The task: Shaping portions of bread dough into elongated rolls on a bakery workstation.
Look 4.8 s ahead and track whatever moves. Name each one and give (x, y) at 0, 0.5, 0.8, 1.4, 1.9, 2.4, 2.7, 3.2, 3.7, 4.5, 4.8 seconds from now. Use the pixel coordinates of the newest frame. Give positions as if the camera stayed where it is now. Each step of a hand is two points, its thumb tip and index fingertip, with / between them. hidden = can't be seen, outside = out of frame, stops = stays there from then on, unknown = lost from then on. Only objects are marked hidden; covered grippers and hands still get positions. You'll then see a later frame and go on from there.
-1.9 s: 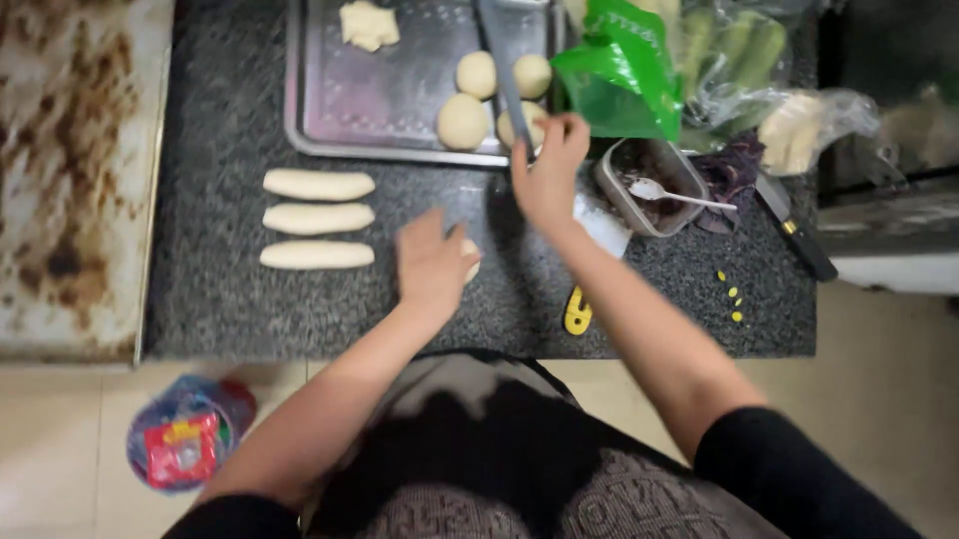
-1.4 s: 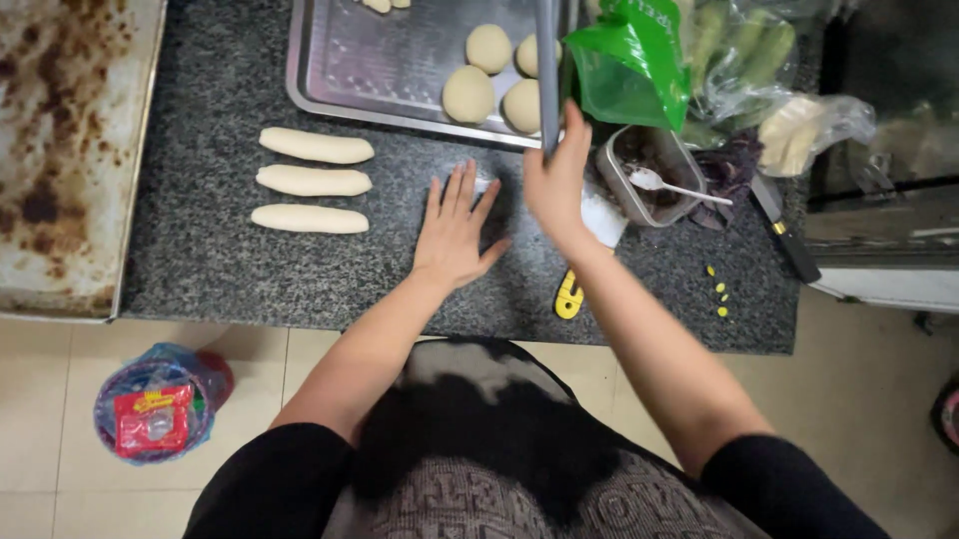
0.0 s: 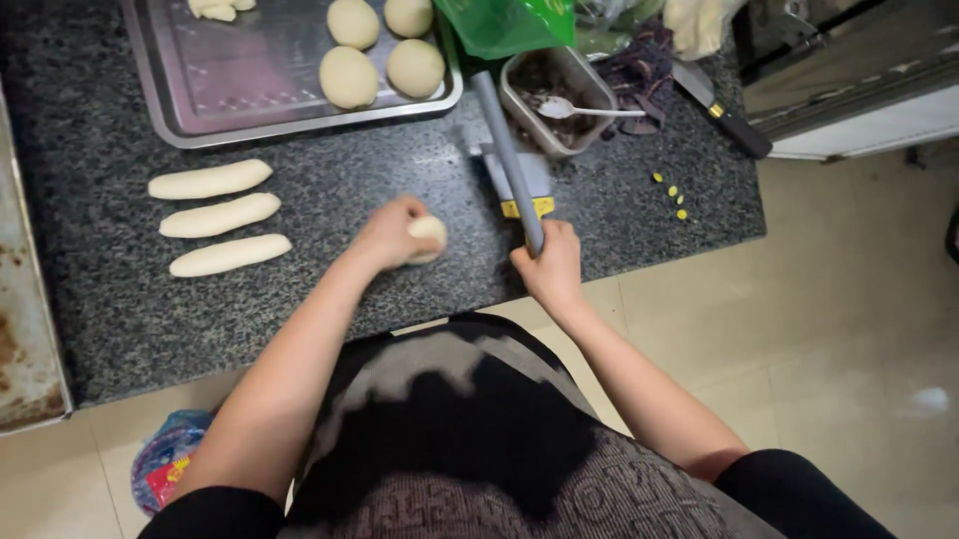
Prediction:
gray rolling pin: (509, 165) (721, 82) (687, 72) (450, 181) (428, 238) (437, 238) (435, 227) (434, 254) (436, 295) (426, 238) (421, 222)
yellow-handled dough scraper: (526, 205) (675, 135) (645, 123) (639, 145) stops
portion of pale bread dough: (424, 238) (435, 217) (437, 217) (427, 225) (427, 225) (427, 243) (427, 238) (424, 240) stops
left hand: (436, 247)/(422, 217) (449, 234)/(438, 193) (448, 237)/(439, 192) (348, 172)/(307, 139) (381, 215)/(348, 173) (381, 201)/(329, 151) (378, 187)/(328, 134) (380, 250)/(343, 213) (384, 335)/(365, 290) (382, 208)/(336, 166) (371, 186)/(339, 123)
right hand: (523, 250)/(537, 235) (660, 178)/(679, 170) (638, 158)/(653, 152) (512, 218)/(523, 192) (458, 225)/(461, 183) (453, 185)/(468, 145) (450, 170)/(460, 135) (455, 241)/(478, 197) (475, 316)/(470, 278) (450, 203)/(458, 154) (441, 169)/(453, 117)

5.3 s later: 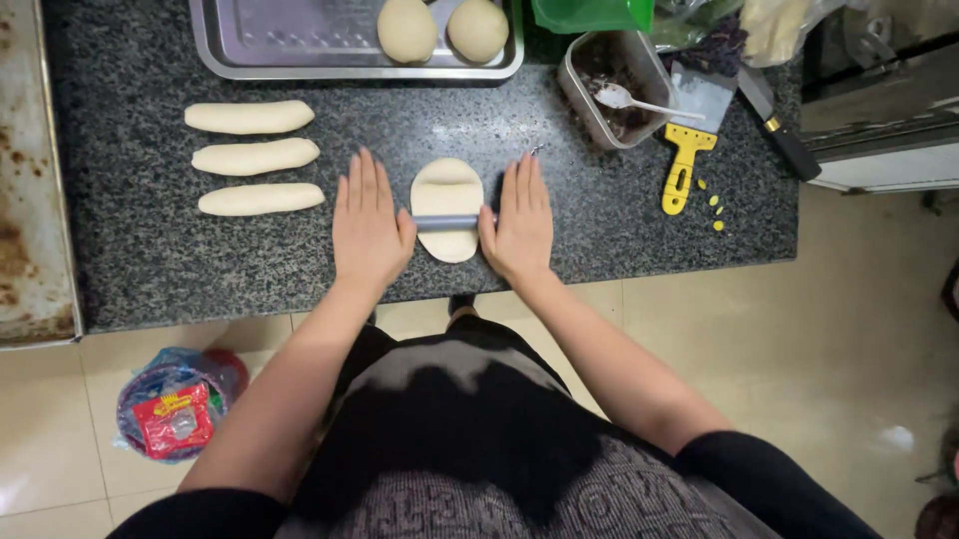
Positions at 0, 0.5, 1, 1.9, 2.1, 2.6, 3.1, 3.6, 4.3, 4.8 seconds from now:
gray rolling pin: (453, 223) (489, 167) (476, 9) (452, 53) stops
portion of pale bread dough: (447, 208) (451, 229) (459, 213) (463, 228) (461, 228) (459, 206) (456, 218) (459, 238) (456, 223) (456, 228)
left hand: (402, 213)/(373, 164) (372, 235)/(358, 200) (426, 187)/(428, 152) (440, 221)/(444, 189) (448, 237)/(454, 195) (452, 237)/(455, 217) (452, 261)/(456, 226) (429, 246)/(435, 216) (446, 274)/(453, 239) (447, 278)/(451, 241)
right hand: (484, 207)/(517, 162) (533, 238)/(542, 215) (492, 109)/(495, 72) (483, 222)/(470, 195) (476, 233)/(470, 197) (471, 241)/(463, 214) (474, 260)/(461, 231) (489, 245)/(474, 218) (471, 255)/(461, 227) (476, 278)/(461, 242)

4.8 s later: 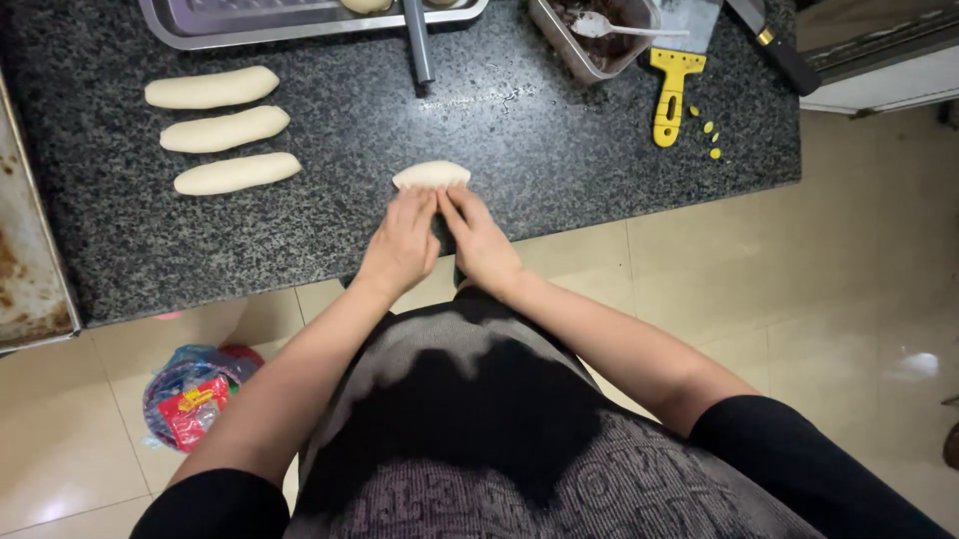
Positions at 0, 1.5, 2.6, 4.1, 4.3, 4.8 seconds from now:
portion of pale bread dough: (432, 177) (442, 145) hidden (406, 120) (402, 153) (399, 206)
left hand: (430, 234)/(430, 194) (421, 187)/(428, 152) (442, 164)/(417, 113) (437, 88)/(378, 35) (440, 202)/(418, 142) (394, 235)/(403, 200)
right hand: (460, 232)/(441, 194) (447, 187)/(441, 155) (431, 163)/(436, 123) (423, 80)/(444, 31) (428, 191)/(435, 143) (450, 226)/(446, 196)

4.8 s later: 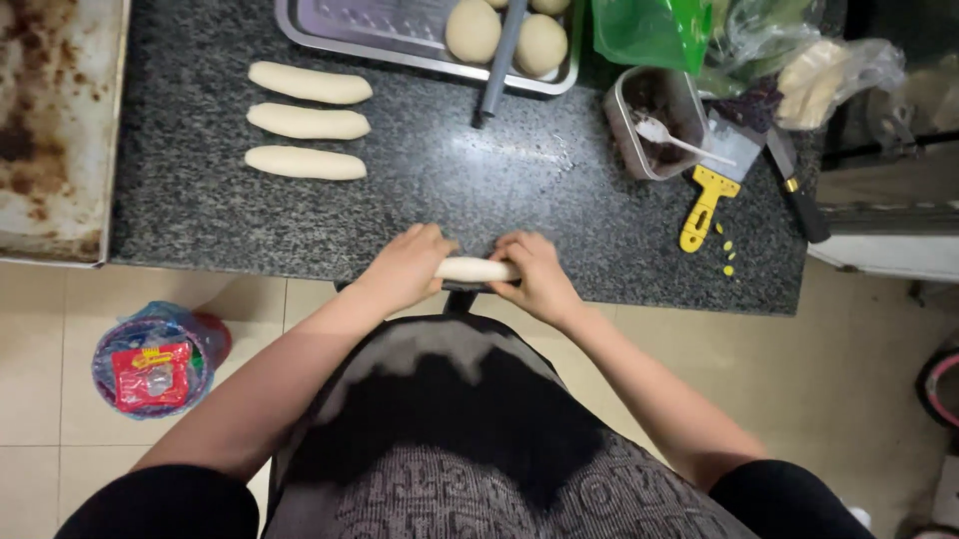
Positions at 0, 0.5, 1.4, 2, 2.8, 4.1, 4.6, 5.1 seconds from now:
gray rolling pin: (506, 42) (506, 42) (521, 13) (579, 140) (587, 155) (491, 196) (481, 198) (482, 228)
portion of pale bread dough: (474, 269) (262, 216) (310, 194) stops
portion of pale bread dough: outside outside outside outside (498, 184) (490, 205) (490, 186) (485, 192)
left hand: (438, 279)/(455, 249) (275, 230)/(286, 201) (442, 32)/(436, 2) (517, 29)/outside (527, 194)/(533, 130) (472, 134)/(431, 72) (451, 169)/(422, 107) (428, 218)/(415, 172)
right hand: (491, 284)/(496, 256) (339, 233)/(339, 204) (489, 96)/(520, 86) (541, 246)/(551, 221) (576, 224)/(593, 209) (518, 154)/(554, 106) (507, 191)/(553, 154) (496, 249)/(534, 205)

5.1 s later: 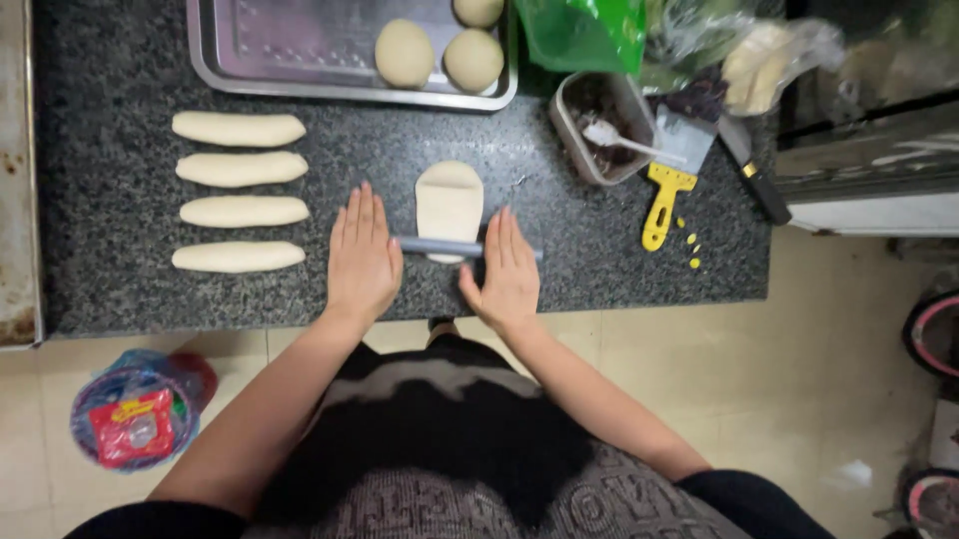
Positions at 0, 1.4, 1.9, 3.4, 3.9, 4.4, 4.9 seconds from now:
gray rolling pin: (450, 247) (568, 163) stops
portion of pale bread dough: (448, 210) (457, 197) (441, 179) (445, 192) (458, 203) (458, 201) (461, 212)
left hand: (394, 242)/(373, 197) (437, 176)/(455, 149) (439, 223)/(442, 186) (438, 239)/(444, 203) (438, 231)/(449, 198) (442, 244)/(452, 209) (451, 266)/(463, 230)
right hand: (467, 265)/(500, 216) (489, 197)/(485, 158) (451, 224)/(454, 189) (450, 242)/(446, 210) (467, 241)/(458, 201) (465, 238)/(456, 215) (462, 263)/(462, 227)

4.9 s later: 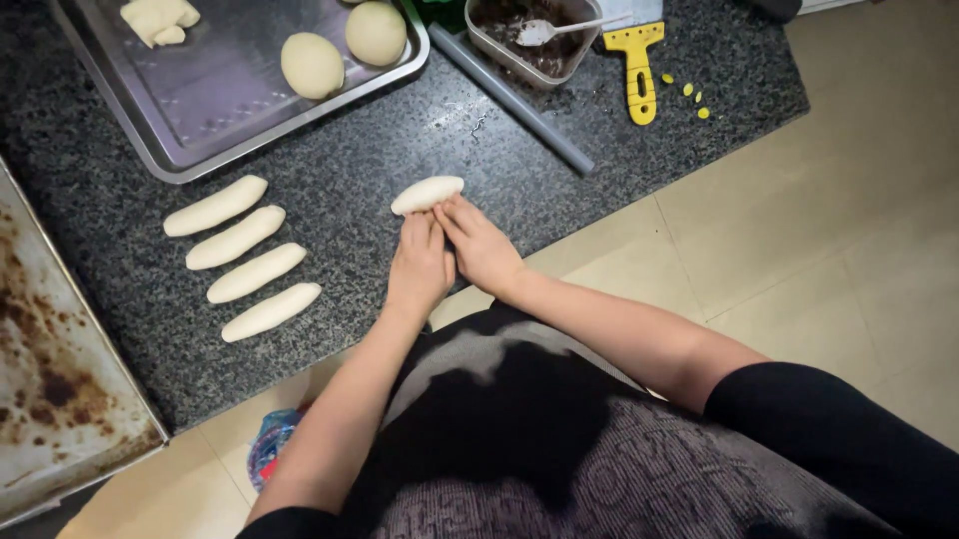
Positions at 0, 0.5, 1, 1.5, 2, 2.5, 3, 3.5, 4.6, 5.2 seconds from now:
portion of pale bread dough: (427, 195) (432, 196) (433, 203) hidden hidden hidden hidden (411, 230) (243, 343) (252, 330)
left hand: (445, 248)/(440, 210) (431, 245)/(420, 203) (438, 258)/(433, 221) (433, 192)/(402, 153) (419, 127)/(358, 82) (431, 138)/(380, 93) (437, 181)/(395, 140) (439, 280)/(431, 228) (254, 351)/(239, 327) (236, 243)/(222, 213)
right hand: (453, 241)/(437, 208) (465, 229)/(442, 195) (460, 243)/(443, 224) (424, 200)/(412, 150) (405, 133)/(405, 78) (415, 148)/(415, 87) (427, 180)/(427, 130) (464, 258)/(444, 217) (301, 334)/(286, 308) (460, 170)/(459, 166)

